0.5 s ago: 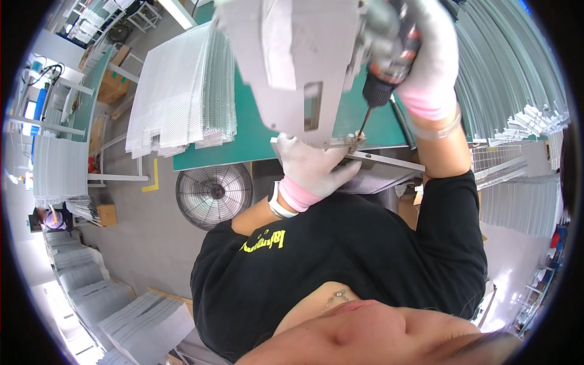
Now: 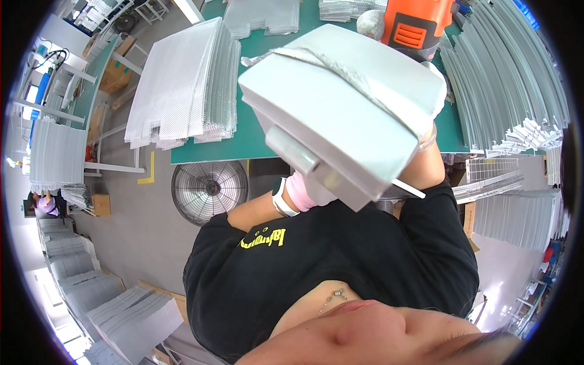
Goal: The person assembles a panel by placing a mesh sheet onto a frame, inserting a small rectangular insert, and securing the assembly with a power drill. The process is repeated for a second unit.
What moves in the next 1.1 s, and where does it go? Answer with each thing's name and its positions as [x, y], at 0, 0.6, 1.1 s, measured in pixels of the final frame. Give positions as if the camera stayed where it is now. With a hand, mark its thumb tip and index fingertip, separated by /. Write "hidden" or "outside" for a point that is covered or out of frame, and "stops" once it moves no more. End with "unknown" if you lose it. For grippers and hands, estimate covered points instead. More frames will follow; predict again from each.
orange and black power drill with gray box attachment: [374, 78] [410, 22] [511, 17]
metal-framed mesh panel: [392, 193] [353, 172] [355, 171]
left hand: [358, 178]/[361, 156] [343, 155]/[338, 139] [347, 144]/[338, 113]
right hand: [418, 60]/[350, 24] outside [475, 48]/outside

